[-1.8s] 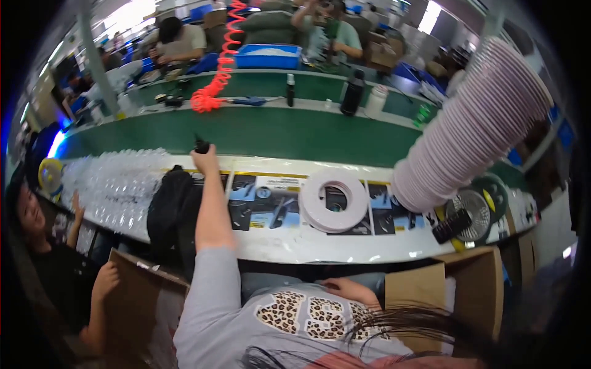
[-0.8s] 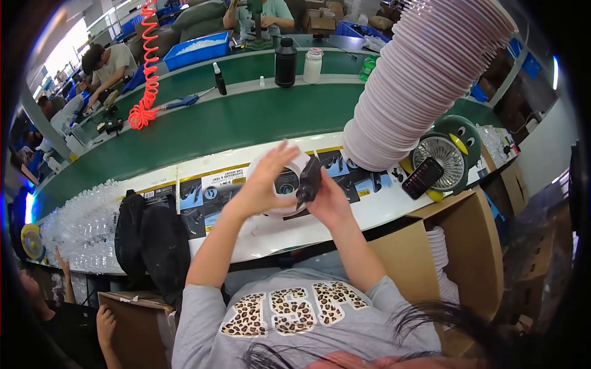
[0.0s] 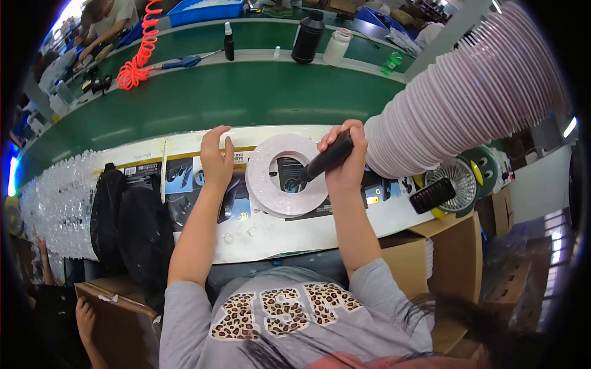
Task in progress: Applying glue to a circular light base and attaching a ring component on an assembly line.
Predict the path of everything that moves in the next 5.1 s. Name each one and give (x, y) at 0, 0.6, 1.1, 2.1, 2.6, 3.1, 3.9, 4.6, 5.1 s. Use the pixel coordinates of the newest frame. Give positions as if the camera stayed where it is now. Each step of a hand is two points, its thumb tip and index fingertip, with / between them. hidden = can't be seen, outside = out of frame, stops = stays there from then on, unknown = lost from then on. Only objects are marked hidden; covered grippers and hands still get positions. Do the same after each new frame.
black glue squeeze bottle: (330, 156) (321, 182) (319, 185) (317, 189) (310, 199) (311, 198) (296, 192) (300, 178) (299, 167)
right hand: (358, 126)/(345, 129) (354, 153)/(329, 167) (355, 156)/(329, 173) (351, 159)/(326, 177) (339, 168)/(317, 192) (341, 167)/(319, 189) (322, 158)/(304, 180) (323, 145)/(306, 165) (324, 134)/(304, 153)

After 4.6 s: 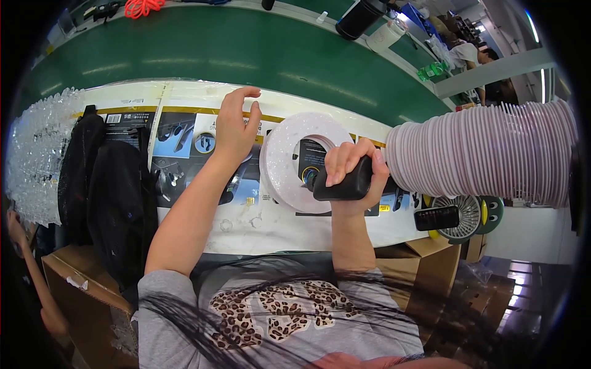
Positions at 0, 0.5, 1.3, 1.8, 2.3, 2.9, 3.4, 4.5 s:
black glue squeeze bottle: (342, 181) (348, 171) (327, 155) (323, 139) (325, 135) (303, 134) (307, 143) (323, 141)
right hand: (380, 151)/(354, 168) (390, 142)/(361, 156) (363, 121)/(335, 138) (358, 103)/(330, 121) (362, 100)/(332, 116) (337, 93)/(309, 116) (343, 102)/(315, 125) (360, 117)/(336, 122)

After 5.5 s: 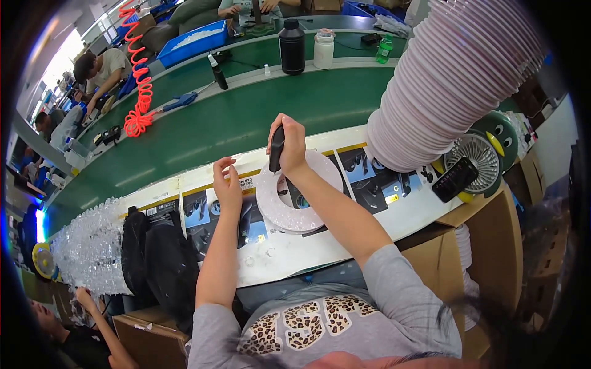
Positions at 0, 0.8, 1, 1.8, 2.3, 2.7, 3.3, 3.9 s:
black glue squeeze bottle: (276, 149) (297, 137) (297, 135) (293, 128) (282, 125) (283, 125) (263, 137) (265, 137)
right hand: (287, 118)/(275, 134) (313, 104)/(299, 120) (310, 103)/(297, 118) (309, 95)/(293, 111) (293, 94)/(281, 109) (293, 93)/(281, 109) (269, 103)/(259, 122) (274, 103)/(263, 120)

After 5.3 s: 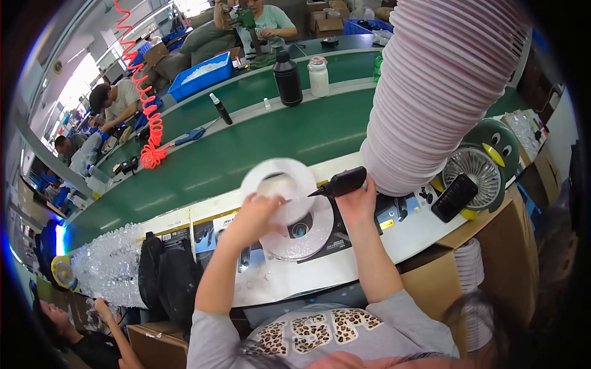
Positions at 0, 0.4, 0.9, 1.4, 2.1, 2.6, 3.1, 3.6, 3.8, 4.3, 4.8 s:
black glue squeeze bottle: (344, 183) (339, 181) (337, 181) (344, 190) (334, 193) (333, 191) (338, 191) (346, 183) (335, 180) (342, 179) (340, 176)
flat white plastic ring: (278, 190) (245, 152) (227, 160) stops
left hand: (281, 230)/(283, 207) (252, 175)/(253, 158) (247, 194)/(236, 175) (252, 207)/(249, 193) stops
right hand: (366, 175)/(356, 170) (359, 172)/(350, 167) (348, 171)/(345, 167) (341, 179)/(347, 177) (328, 183)/(333, 174) (327, 182)/(332, 172) (333, 181)/(337, 173) (347, 171)/(348, 158) (349, 159)/(336, 155) (361, 156)/(339, 168) unknown

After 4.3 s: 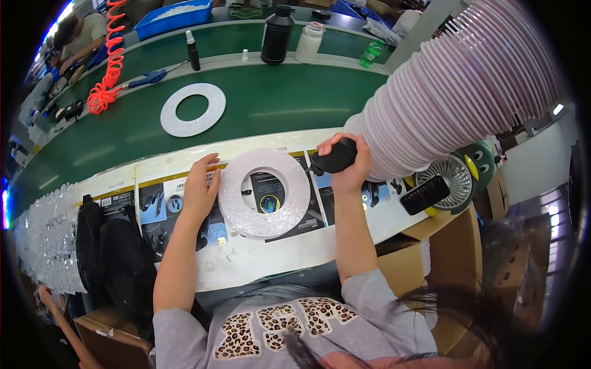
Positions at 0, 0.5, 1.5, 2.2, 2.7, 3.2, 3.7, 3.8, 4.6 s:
black glue squeeze bottle: (335, 156) (334, 152) (333, 144) (328, 161) (325, 161) (322, 161) (329, 161) (333, 160) (335, 159)

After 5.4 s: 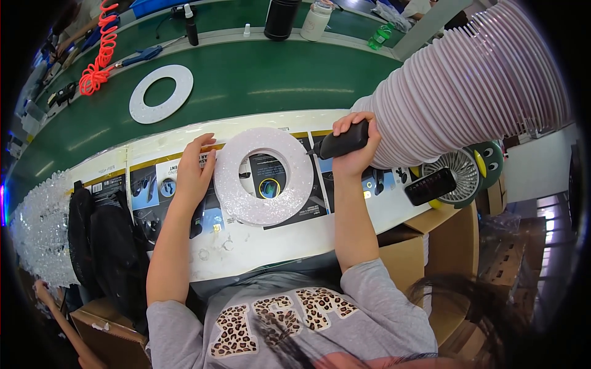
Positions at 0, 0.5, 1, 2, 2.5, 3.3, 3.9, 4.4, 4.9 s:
black glue squeeze bottle: (343, 140) (341, 139) (340, 138) (319, 160) (317, 162) (308, 168) (341, 189) (334, 192) (343, 188)

